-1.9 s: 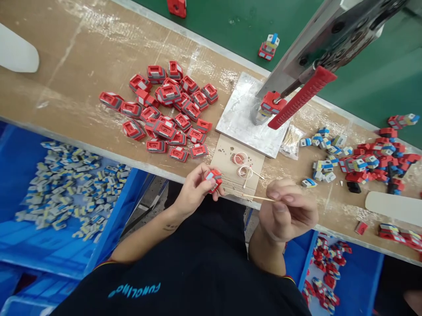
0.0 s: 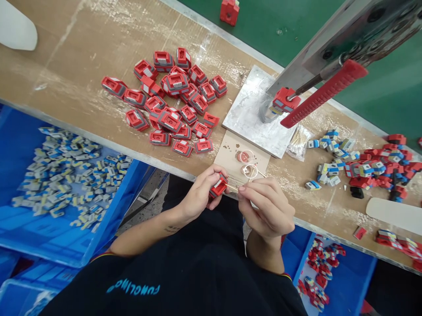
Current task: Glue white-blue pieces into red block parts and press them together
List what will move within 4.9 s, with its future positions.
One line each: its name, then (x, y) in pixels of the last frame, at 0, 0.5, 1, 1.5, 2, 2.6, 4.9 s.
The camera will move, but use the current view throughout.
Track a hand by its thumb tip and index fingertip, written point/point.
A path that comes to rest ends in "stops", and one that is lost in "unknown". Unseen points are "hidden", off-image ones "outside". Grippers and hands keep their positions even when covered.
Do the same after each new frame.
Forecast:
red block part with grey stripe: (218, 186) (219, 188) (195, 173) (208, 168) (206, 161) stops
thin wooden glue stick: (232, 187) (231, 191) (297, 176) (311, 184) (323, 194) (310, 219) (151, 222)
left hand: (226, 172)/(224, 178) (226, 174)/(225, 180) (214, 185)/(206, 160) (212, 172)/(212, 159) (207, 166)/(202, 151) (204, 178)/(204, 184) (46, 198)/(74, 186)
right hand: (239, 189)/(233, 189) (235, 192)/(230, 189) (308, 182)/(315, 184) (332, 190)/(327, 191) (342, 199)/(334, 196) (316, 224)/(307, 226) (173, 222)/(153, 235)

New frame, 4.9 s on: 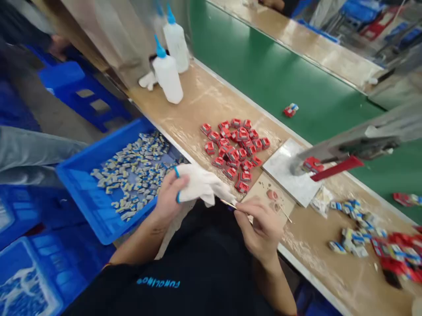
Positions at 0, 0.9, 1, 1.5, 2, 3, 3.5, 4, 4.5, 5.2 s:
thin wooden glue stick: (230, 205) (239, 233) (242, 234) (259, 243) (277, 252) (247, 248) (264, 249) (255, 249) (252, 253) (262, 257)
white glove with blue cuff: (201, 184) (236, 222) (236, 223) (238, 242) (229, 229) (242, 238) (232, 226) (250, 241) (246, 245) (246, 240)
left hand: (182, 173)/(184, 173) (230, 227)/(229, 227) (230, 231)/(229, 231) (234, 246)/(223, 249) (225, 212)/(224, 220) (242, 243)/(235, 243) (232, 235)/(230, 235) (248, 248)/(240, 242) (246, 257)/(229, 243) (246, 252)/(236, 240)
right hand: (239, 212)/(235, 211) (244, 231)/(240, 242) (245, 230)/(242, 248) (244, 239)/(249, 264) (295, 255)/(281, 271) (252, 248)/(250, 265) (274, 247)/(268, 273) (268, 247)/(262, 271) (262, 251)/(261, 276) (276, 260)/(267, 273)

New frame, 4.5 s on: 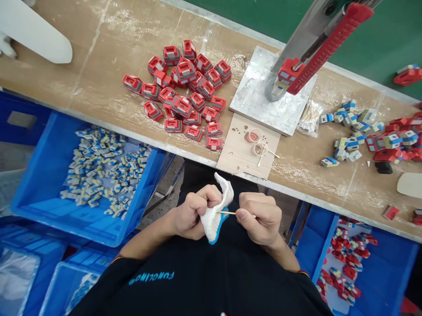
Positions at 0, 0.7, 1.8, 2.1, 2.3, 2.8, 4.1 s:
thin wooden glue stick: (229, 213) (238, 215) (271, 194) (261, 188) (254, 190) (248, 195) (261, 200)
white glove with blue cuff: (216, 211) (215, 206) (113, 86) (70, 36) stops
right hand: (236, 210)/(244, 230) (251, 216)/(248, 226) (289, 191)/(273, 207) (280, 187)/(263, 200) (271, 190)/(256, 202) (260, 201)/(249, 202) (274, 206)/(260, 205)

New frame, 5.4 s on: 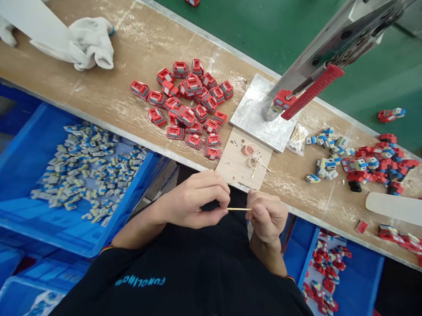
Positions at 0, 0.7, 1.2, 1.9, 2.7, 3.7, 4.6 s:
red block part with grey stripe: (213, 153) (213, 153) (213, 153) (213, 153) (214, 162) (232, 169) (230, 167)
thin wooden glue stick: (239, 209) (245, 207) (243, 208) (278, 181) (257, 161) (254, 166) (249, 165)
left hand: (229, 205)/(223, 213) (223, 206)/(215, 209) (233, 205)/(229, 213) (201, 159)/(211, 155) (215, 165)/(215, 158) (237, 183)/(237, 163) (236, 182)/(237, 160)
right hand: (254, 203)/(245, 223) (261, 199)/(251, 221) (256, 200)/(247, 221) (287, 183)/(284, 191) (256, 163)/(257, 165) (263, 170)/(265, 163) (256, 171)/(257, 163)

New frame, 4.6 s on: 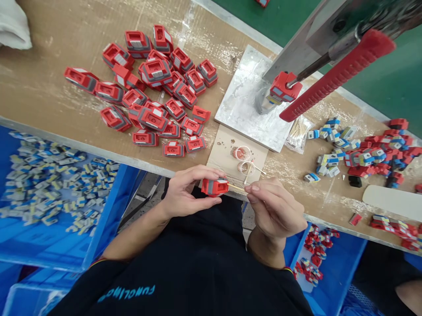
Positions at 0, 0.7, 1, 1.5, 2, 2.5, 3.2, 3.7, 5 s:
red block part with grey stripe: (214, 186) (211, 184) (212, 184) (215, 186) (213, 186) (211, 187) (205, 178) (225, 180) (259, 202)
thin wooden glue stick: (237, 187) (247, 167) (260, 172) (225, 190) (227, 195) (261, 187) (246, 172) stops
white-blue toy piece: hidden hidden hidden hidden hidden hidden hidden (350, 171) (248, 198)
left hand: (223, 202)/(222, 179) (219, 199)/(210, 181) (219, 198)/(210, 182) (222, 201)/(218, 183) (221, 200)/(222, 184) (218, 201)/(219, 186) (205, 186)/(197, 173) (222, 189)/(218, 171) (251, 208)/(254, 181)
right hand: (247, 190)/(246, 189) (251, 170)/(243, 168) (261, 181)/(262, 180) (237, 194)/(232, 193) (235, 195)/(230, 194) (272, 190)/(272, 188) (327, 153)/(326, 143) (348, 179)/(359, 161) (257, 204)/(254, 202)

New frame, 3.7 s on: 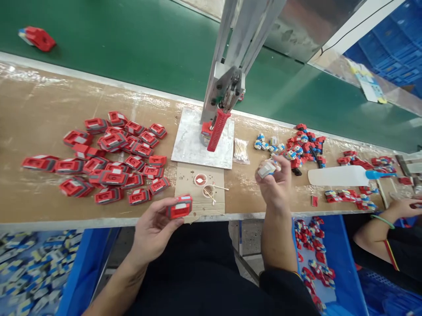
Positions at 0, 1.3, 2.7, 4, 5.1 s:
red block part with grey stripe: (179, 208) (195, 212) (90, 196) (210, 129) (208, 130)
white-blue toy piece: (266, 170) (199, 215) (111, 204) hidden hidden
red block part with grey stripe: (157, 161) (157, 161) (157, 161) hidden (152, 148)
left hand: (184, 216)/(177, 202) (207, 223)/(204, 200) (108, 207)/(92, 180) (213, 136)/(221, 123) (156, 163)/(159, 156)
right hand: (266, 176)/(269, 162) (211, 218)/(192, 216) (216, 123)/(227, 113) unknown

